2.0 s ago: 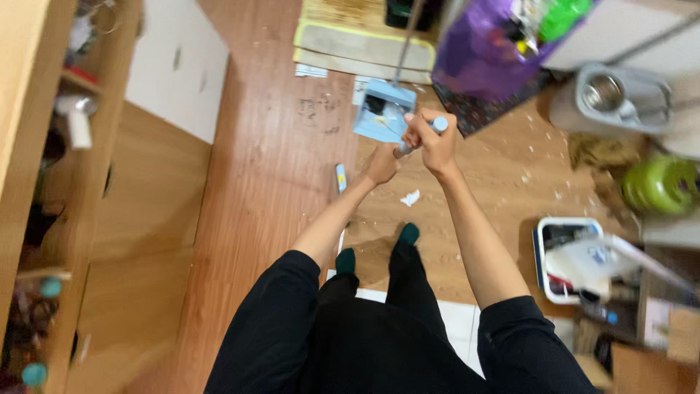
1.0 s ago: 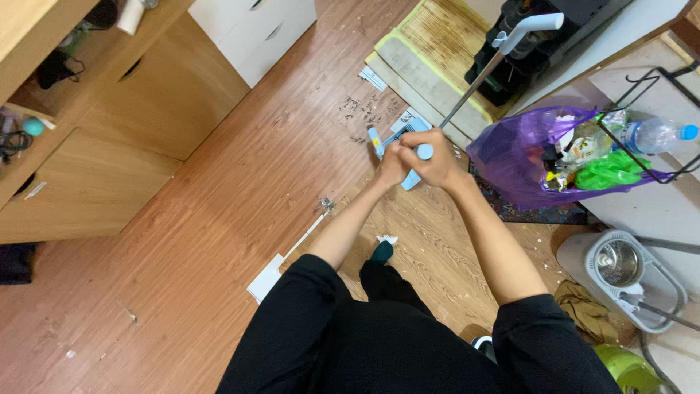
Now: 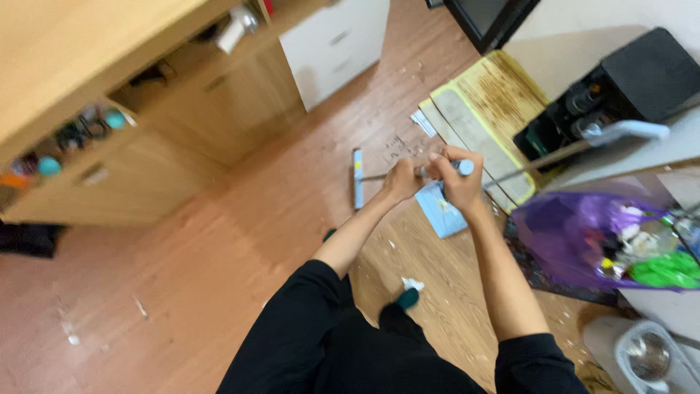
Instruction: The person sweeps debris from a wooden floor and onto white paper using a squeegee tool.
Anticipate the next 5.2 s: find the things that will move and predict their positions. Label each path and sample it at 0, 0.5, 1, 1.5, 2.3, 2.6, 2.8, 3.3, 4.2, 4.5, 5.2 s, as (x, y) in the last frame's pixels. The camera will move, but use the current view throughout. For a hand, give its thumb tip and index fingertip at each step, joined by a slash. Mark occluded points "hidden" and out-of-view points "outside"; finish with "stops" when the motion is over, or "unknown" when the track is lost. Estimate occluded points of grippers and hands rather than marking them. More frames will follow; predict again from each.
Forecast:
light blue long-handled squeegee broom: (389, 176) (304, 126) (382, 141) (328, 103) (421, 102) (452, 31) outside outside outside outside outside
left hand: (422, 175)/(429, 171) (338, 150)/(339, 151) (399, 161)/(404, 158) (356, 141)/(355, 143) (438, 124)/(442, 118) (466, 47)/(472, 39) outside outside outside outside outside
right hand: (433, 154)/(440, 174) (338, 132)/(336, 145) (376, 115)/(376, 132) (350, 115)/(342, 127) (437, 49)/(429, 72) outside outside outside outside outside outside

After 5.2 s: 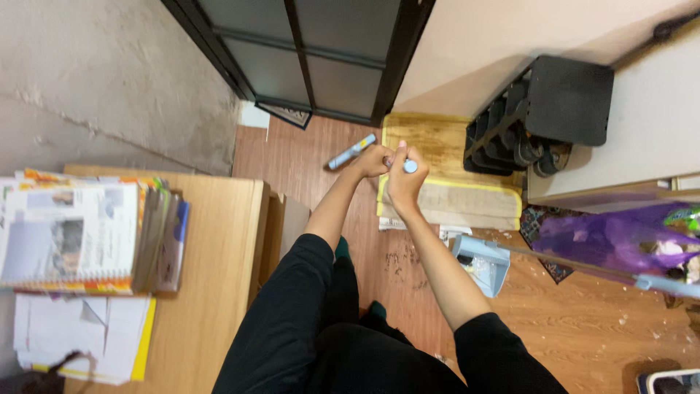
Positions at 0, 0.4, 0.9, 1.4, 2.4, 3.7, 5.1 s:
light blue long-handled squeegee broom: (374, 159) (357, 206) (336, 237) (374, 304) (329, 382) outside outside
left hand: (392, 167)/(392, 165) (384, 210)/(379, 208) (362, 230)/(361, 223) (403, 300)/(399, 294) (360, 350)/(363, 348) outside outside
right hand: (400, 145)/(395, 165) (380, 199)/(379, 218) (356, 233)/(356, 251) (412, 308)/(409, 325) (361, 377)/(373, 389) outside outside

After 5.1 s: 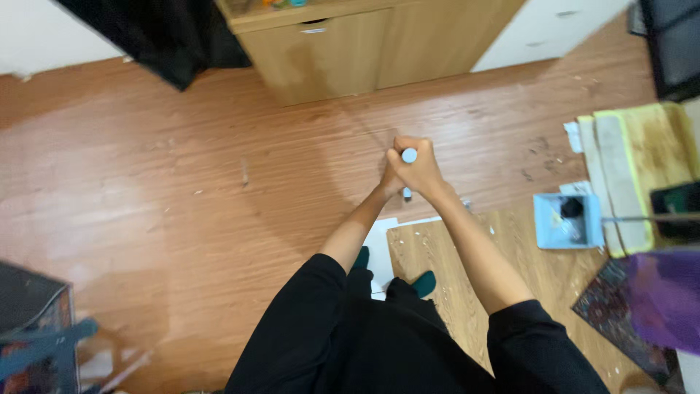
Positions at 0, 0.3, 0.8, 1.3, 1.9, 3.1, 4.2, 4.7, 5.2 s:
light blue long-handled squeegee broom: (407, 173) (313, 175) (316, 203) (481, 201) (572, 197) (639, 279) (548, 243) (403, 225) (283, 253)
left hand: (422, 169)/(415, 151) (345, 162)/(345, 160) (347, 196)/(346, 196) (499, 208)/(498, 203) (565, 200)/(564, 197) (628, 281)/(624, 275) (556, 225)/(554, 218) (421, 204)/(420, 202) (309, 226)/(308, 231)
right hand: (393, 152)/(402, 160) (328, 145)/(341, 158) (343, 190)/(350, 201) (508, 204)/(512, 213) (627, 186)/(628, 201) (674, 276)/(690, 291) (585, 229)/(596, 240) (415, 213)/(427, 226) (272, 242)/(286, 254)

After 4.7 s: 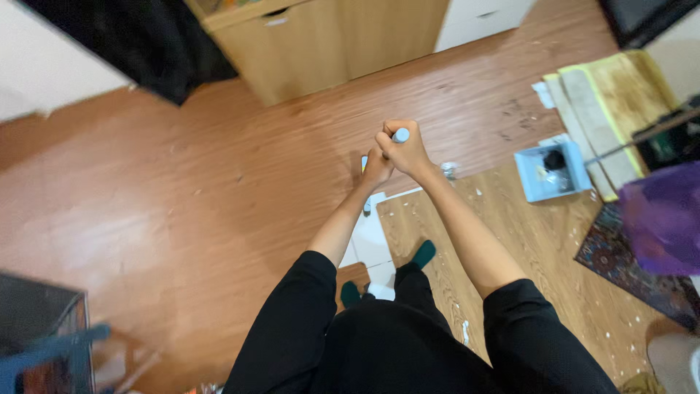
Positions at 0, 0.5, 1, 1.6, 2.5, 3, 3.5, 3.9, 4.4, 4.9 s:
light blue long-handled squeegee broom: (378, 163) (275, 200) (323, 214) (446, 200) (198, 238) (252, 221) (345, 177) (295, 197) (156, 263) (180, 275)
left hand: (397, 151)/(396, 152) (300, 184)/(299, 190) (352, 200)/(355, 197) (459, 197)/(466, 192) (236, 210)/(240, 206) (286, 199)/(287, 202) (362, 186)/(363, 183) (314, 174)/(314, 173) (194, 226)/(194, 227) (211, 244)/(213, 247)
right hand: (382, 136)/(393, 146) (263, 174)/(275, 182) (338, 196)/(348, 206) (427, 214)/(442, 217) (202, 209)/(215, 215) (246, 205)/(257, 212) (323, 193)/(334, 195) (261, 182)/(275, 186) (130, 242)/(145, 247) (166, 257)/(178, 260)

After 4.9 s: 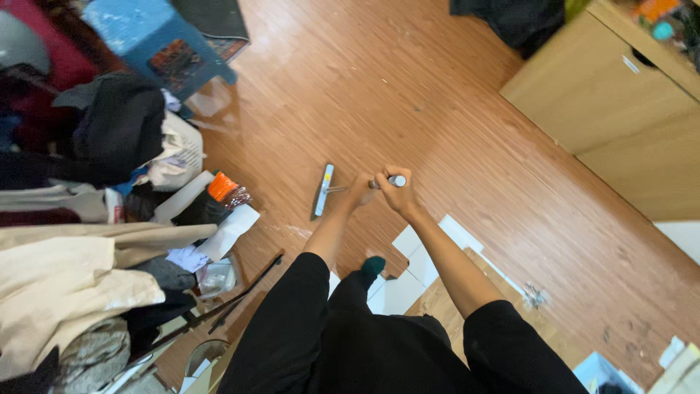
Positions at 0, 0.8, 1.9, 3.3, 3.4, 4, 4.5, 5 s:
light blue long-handled squeegee broom: (352, 187) (563, 245) (349, 224) (393, 209) (358, 208) (277, 238) (342, 223) (404, 208)
left hand: (380, 183)/(378, 186) (565, 260)/(566, 256) (380, 212)/(381, 213) (418, 194)/(416, 189) (384, 193)/(382, 194) (311, 224)/(310, 226) (372, 217)/(370, 216) (423, 216)/(420, 206)
right hand: (378, 175)/(385, 186) (553, 249)/(560, 257) (381, 210)/(392, 224) (393, 201)/(407, 210) (360, 199)/(374, 210) (291, 221)/(298, 233) (356, 220)/(364, 230) (389, 222)/(399, 226)

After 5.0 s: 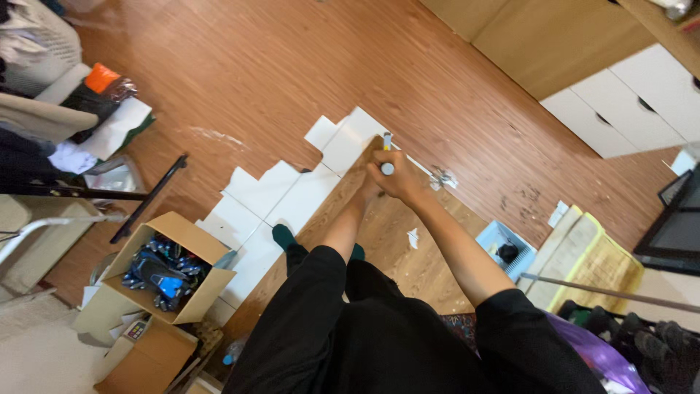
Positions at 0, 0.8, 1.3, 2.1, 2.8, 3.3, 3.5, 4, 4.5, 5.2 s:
light blue long-handled squeegee broom: (387, 158) (338, 186) (343, 201) (446, 183) (414, 198) (527, 277) (554, 291) (565, 233) (500, 146) (569, 292)
left hand: (407, 173)/(403, 162) (365, 179)/(365, 178) (369, 191)/(371, 188) (455, 184)/(462, 179) (434, 208)/(430, 212) (531, 285)/(529, 284) (553, 302)/(556, 294) (568, 235)/(570, 228) (491, 173)/(492, 174) (552, 312)/(554, 314)
right hand: (370, 166)/(379, 171) (344, 175)/(359, 183) (352, 187)/(360, 198) (421, 198)/(431, 203) (454, 214)/(453, 222) (569, 294)/(571, 307) (583, 296)/(586, 306) (619, 209)/(619, 221) (547, 166)/(542, 176) (595, 301)/(593, 313)

